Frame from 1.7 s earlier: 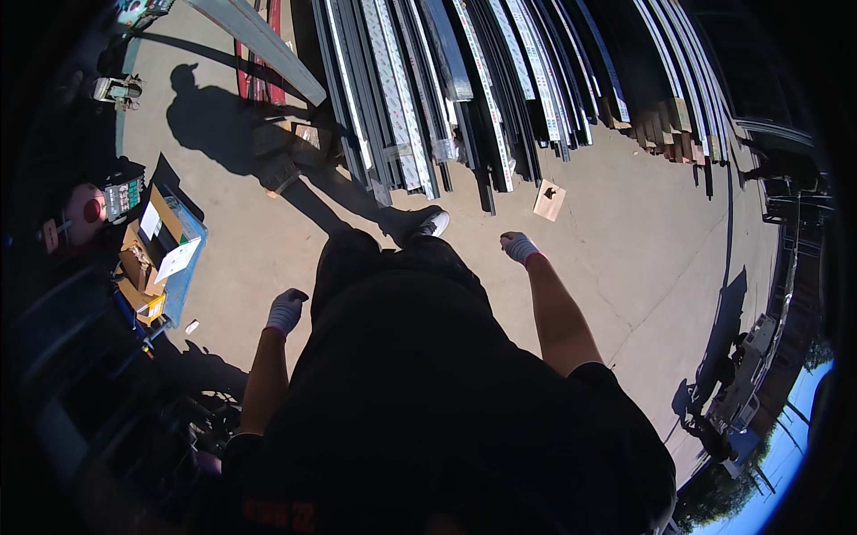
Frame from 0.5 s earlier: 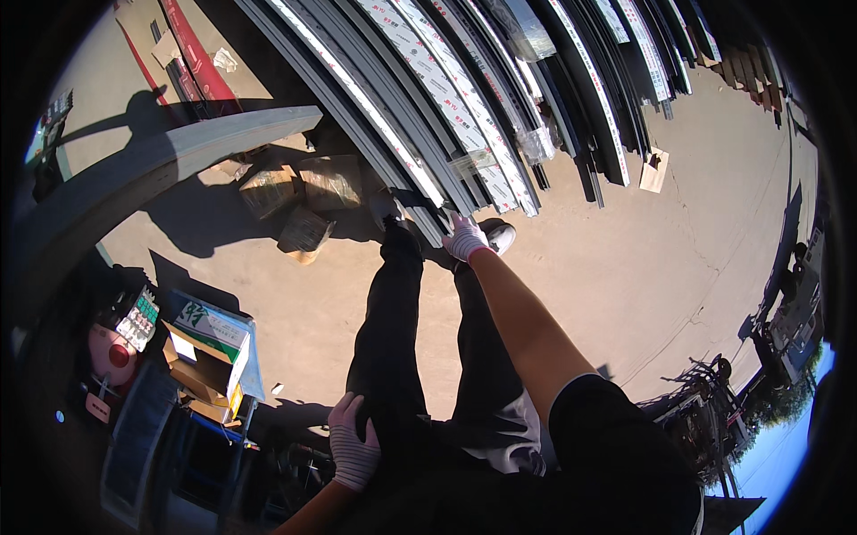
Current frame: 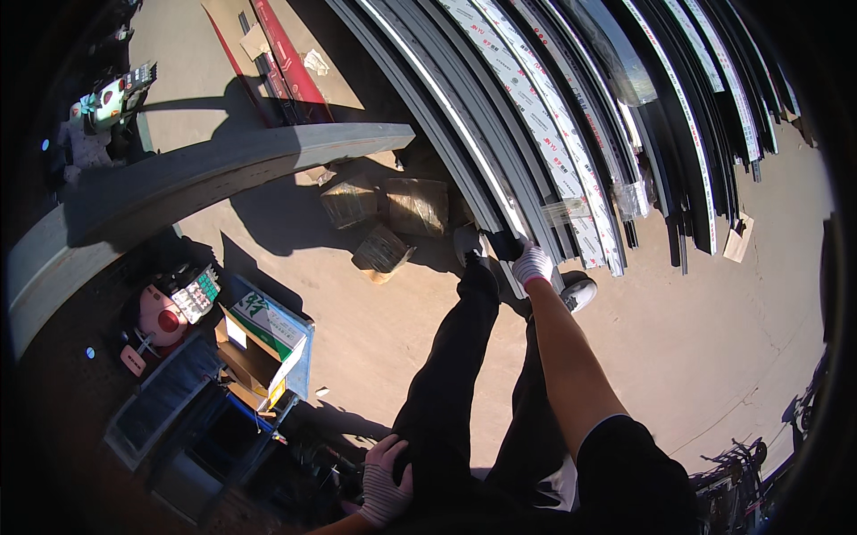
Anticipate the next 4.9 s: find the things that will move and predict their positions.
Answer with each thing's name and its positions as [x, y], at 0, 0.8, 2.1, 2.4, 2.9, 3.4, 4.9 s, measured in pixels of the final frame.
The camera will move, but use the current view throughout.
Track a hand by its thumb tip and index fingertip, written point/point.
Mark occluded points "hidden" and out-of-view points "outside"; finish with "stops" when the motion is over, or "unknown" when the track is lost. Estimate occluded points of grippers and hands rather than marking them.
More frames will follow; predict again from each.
long dark grey aluminium profile: [408, 67] outside [461, 76] [472, 95] [486, 138] [513, 196] [498, 190]
left hand: [412, 467]/[403, 443] [499, 242]/[488, 228] [576, 280]/[575, 282] [571, 314]/[565, 308] [512, 163]/[487, 176] [569, 294]/[571, 294] [514, 213]/[496, 213]
right hand: [522, 260]/[528, 245] [573, 278]/[574, 272] [563, 232]/[573, 220] [566, 259]/[572, 268] [594, 363]/[596, 367] [568, 240]/[557, 242] [567, 293]/[569, 302]

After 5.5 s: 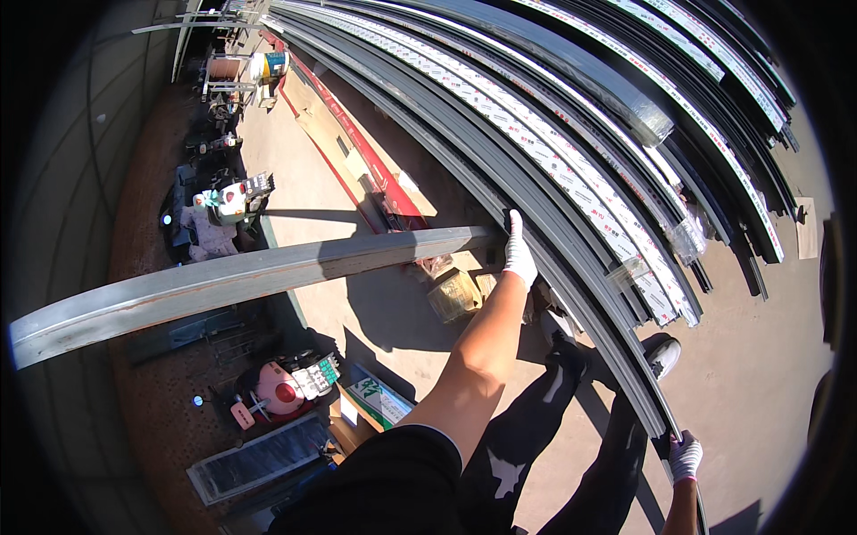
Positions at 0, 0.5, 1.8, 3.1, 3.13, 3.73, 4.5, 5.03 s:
long dark grey aluminium profile: [556, 254] [537, 335] hidden hidden hidden hidden hidden hidden
left hand: [511, 210]/[526, 225] [538, 336]/[561, 332] unknown
right hand: [671, 436]/[678, 441] outside unknown

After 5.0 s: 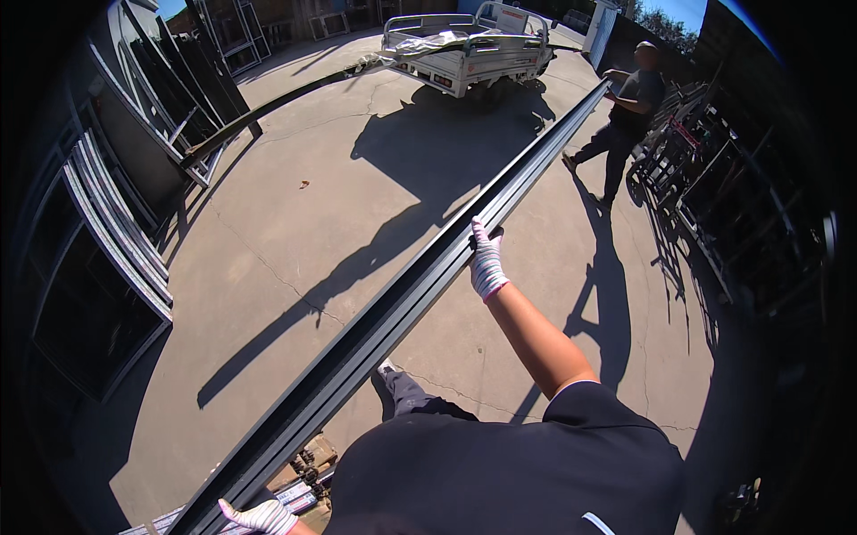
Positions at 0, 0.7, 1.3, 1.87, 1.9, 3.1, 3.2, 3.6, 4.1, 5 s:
long dark grey aluminium profile: [388, 318] [190, 213] [212, 117] [217, 102] [217, 102] [249, 100] [251, 100] [261, 96] [227, 110] [190, 155]
left hand: [218, 500]/[217, 478] [96, 347]/[103, 331] [108, 218]/[118, 214] [132, 174]/[142, 172] [133, 174]/[143, 171] [157, 154]/[165, 155] [157, 154]/[165, 155] [154, 160]/[162, 162] [173, 143]/[182, 140] [146, 177]/[149, 177]
right hand: [478, 217]/[485, 221] [290, 134]/[291, 139] [230, 95]/[228, 97] [185, 115]/[184, 117] [184, 115]/[184, 118] [265, 88]/[263, 94] [272, 86]/[271, 92] [299, 78]/[300, 85] [267, 88]/[266, 93] [291, 84]/[288, 90]

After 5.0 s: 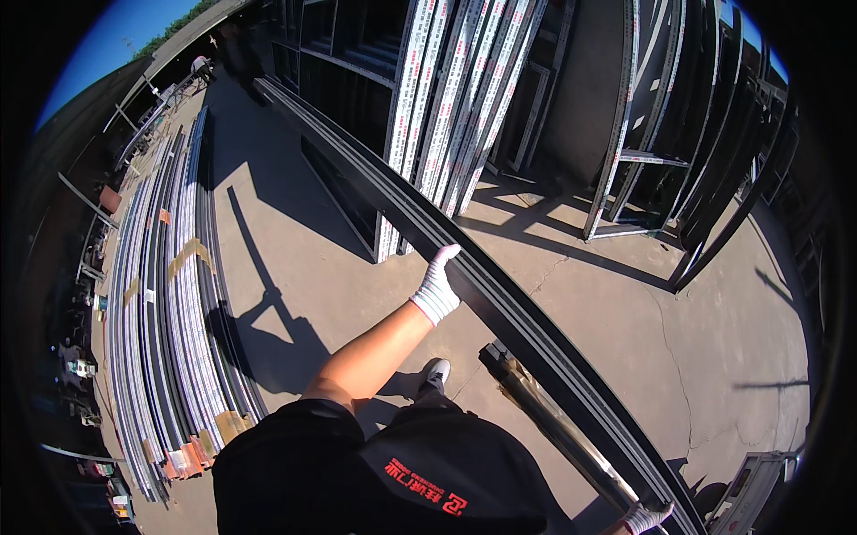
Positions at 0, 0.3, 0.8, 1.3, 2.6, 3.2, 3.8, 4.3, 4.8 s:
long dark grey aluminium profile: [536, 341] [582, 374] [554, 352] [595, 384] [669, 491] [671, 491] [688, 521] [689, 521] [696, 522]
left hand: [457, 248]/[465, 248] [524, 298]/[520, 304] [432, 207]/[446, 206] [481, 237]/[486, 243] [480, 291]/[495, 276] [563, 388]/[577, 361] [604, 443]/[616, 415] [604, 426]/[616, 405] [610, 417]/[622, 396]
right hand: [673, 496]/[670, 483] [641, 447]/[642, 441] [672, 475]/[664, 469] [656, 455]/[670, 474] [645, 482]/[661, 475] [664, 517]/[676, 526] [637, 522]/outside [636, 519]/[642, 534] [620, 523]/outside

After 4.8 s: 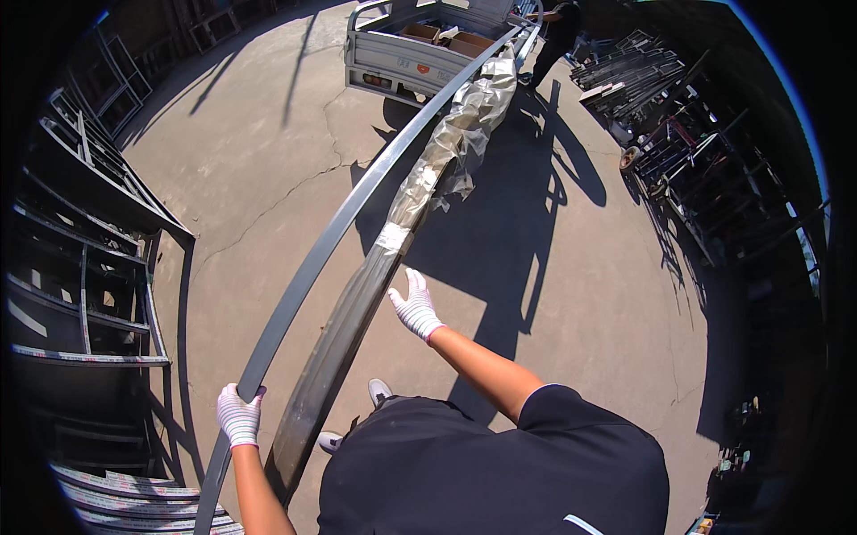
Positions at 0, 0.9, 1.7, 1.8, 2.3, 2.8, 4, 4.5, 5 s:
long dark grey aluminium profile: [379, 169] [329, 255] [286, 329] [285, 326] [292, 340] [313, 315] [364, 196] [388, 168] [420, 112]
left hand: [262, 395]/[238, 391] [281, 395]/[253, 397] [242, 494]/[213, 496] [246, 514]/[225, 530] [265, 522]/[269, 504] [265, 526]/[269, 507] [234, 518]/outside [251, 421]/[225, 403] [302, 396]/[287, 375]
right hand: [390, 293]/[410, 269] [394, 291]/[404, 275] [269, 419]/[240, 401] [258, 430]/[241, 409] [241, 430]/[256, 419] [271, 382]/[284, 373] [263, 366]/[265, 352] [401, 338]/[409, 318] [465, 475]/[469, 477]

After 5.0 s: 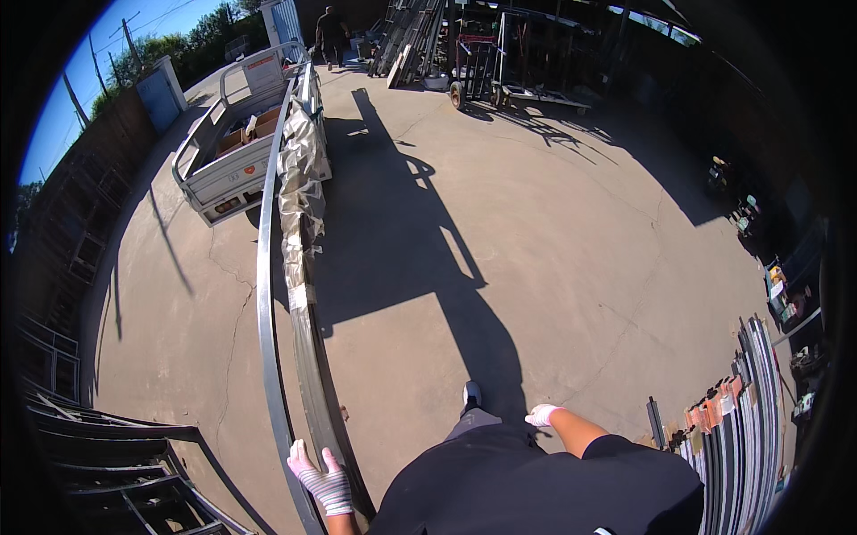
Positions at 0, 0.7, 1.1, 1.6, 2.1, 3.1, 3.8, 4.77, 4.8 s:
left hand: [324, 452]/[301, 443] [401, 384]/[397, 391] [394, 368]/[391, 374] [433, 190]/[428, 189] [468, 202]/[462, 204] [562, 135]/[559, 135] [612, 162]/[609, 163] [688, 195]/[685, 195] [689, 196]/[686, 196]
right hand: [522, 421]/[530, 421] [558, 349]/[558, 353] [548, 313]/[550, 317] [562, 292]/[562, 301] [582, 231]/[582, 238] [608, 215]/[605, 222] [665, 216]/[662, 222] [728, 248]/[725, 252] [730, 249]/[727, 254]

